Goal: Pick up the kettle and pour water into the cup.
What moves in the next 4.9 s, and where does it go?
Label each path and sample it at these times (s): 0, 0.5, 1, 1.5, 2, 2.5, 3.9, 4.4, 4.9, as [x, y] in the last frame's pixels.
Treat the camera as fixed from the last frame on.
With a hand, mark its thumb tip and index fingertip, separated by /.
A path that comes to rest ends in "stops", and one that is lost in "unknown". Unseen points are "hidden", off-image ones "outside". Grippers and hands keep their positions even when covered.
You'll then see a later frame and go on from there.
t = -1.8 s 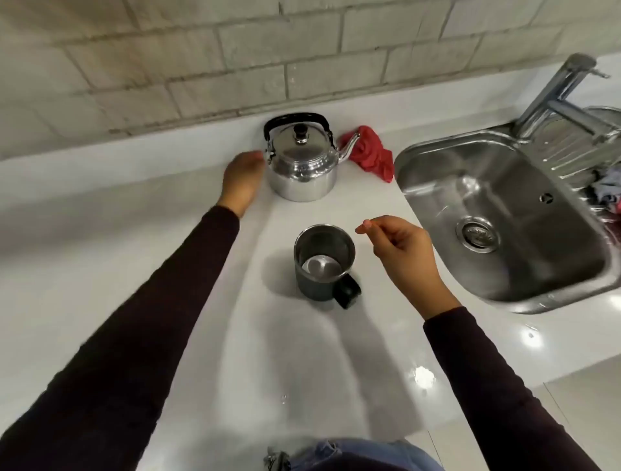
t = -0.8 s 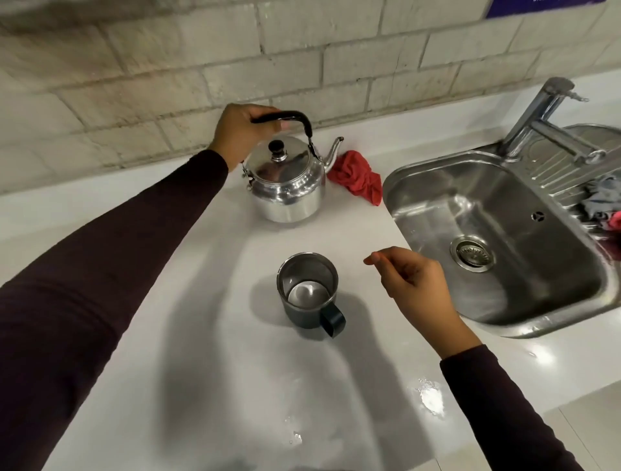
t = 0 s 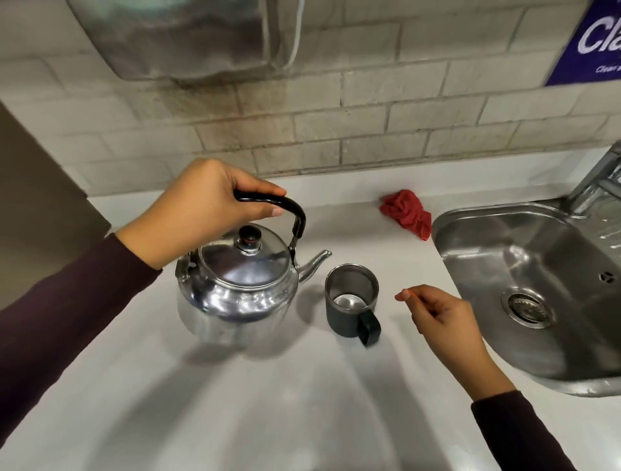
silver kettle with black handle: [240, 282] [206, 295] [189, 295] [183, 294] [178, 287] [173, 284] [202, 296] [232, 287] [296, 238]
left hand: [287, 212]/[293, 192] [272, 228]/[284, 210] [265, 227]/[280, 212] [273, 226]/[286, 212] [277, 223]/[290, 207] [277, 223]/[290, 209] [244, 234]/[250, 217] [243, 233]/[236, 226] [300, 195]/[298, 187]
right hand: [405, 293]/[397, 302] [404, 298]/[400, 308] [405, 298]/[401, 309] [399, 297]/[394, 306] [399, 300]/[393, 307] [398, 300]/[393, 308] [393, 308]/[388, 317] [392, 303]/[387, 312] [398, 288]/[395, 296]

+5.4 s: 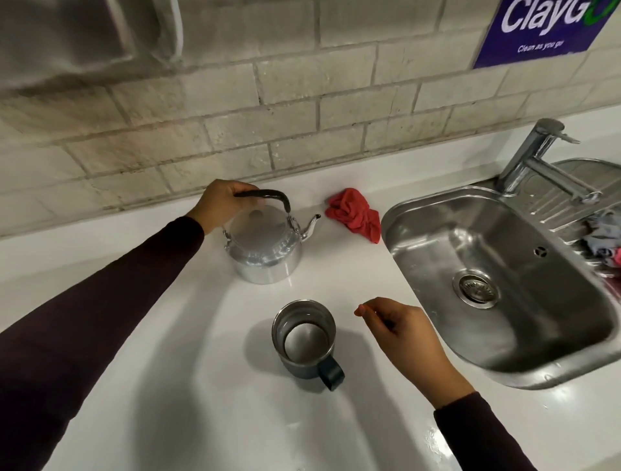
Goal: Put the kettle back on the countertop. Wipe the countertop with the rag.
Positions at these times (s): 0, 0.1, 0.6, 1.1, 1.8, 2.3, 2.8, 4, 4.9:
dark green metal mug: [305, 339] [305, 339] [305, 339] [305, 339] [305, 339] [305, 339] [306, 339] [216, 345] [200, 360]
red rag: [354, 214] [354, 214] [354, 214] [354, 214] [344, 208] [351, 276] [375, 353] [314, 351] [303, 369]
left hand: [263, 201]/[263, 194] [264, 197]/[264, 190] [242, 194]/[249, 187] [228, 215]/[240, 205] [275, 410]/[297, 404] [319, 384]/[327, 380] [338, 355]/[348, 388] [233, 373]/[219, 428] [218, 393]/[203, 447]
right hand: [362, 308]/[358, 318] [362, 309]/[358, 319] [360, 314]/[356, 325] [360, 311]/[356, 322] [344, 224]/[337, 212] [359, 303]/[361, 309] [360, 357]/[371, 347] [300, 386]/[285, 358] [299, 402]/[276, 384]

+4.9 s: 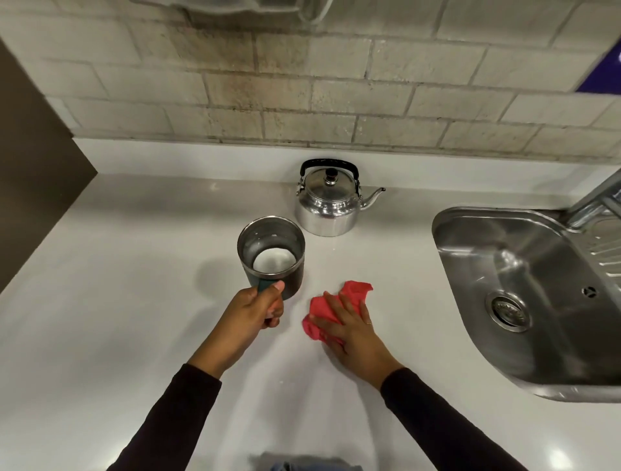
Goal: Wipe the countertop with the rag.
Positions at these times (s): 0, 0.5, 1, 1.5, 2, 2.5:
dark green metal mug: [272, 257] [314, 275] [327, 280] stops
red rag: [335, 310] [379, 303] [381, 309] [381, 312] [425, 320] [427, 198]
left hand: [282, 283]/[264, 313] [320, 296]/[304, 321] [333, 299]/[317, 323] [290, 292]/[296, 315] [376, 321]/[377, 349] [409, 297]/[426, 321]
right hand: [326, 332]/[311, 313] [362, 321]/[352, 296] [366, 332]/[355, 302] [369, 334]/[355, 305] [432, 301]/[417, 288] [430, 183]/[423, 183]

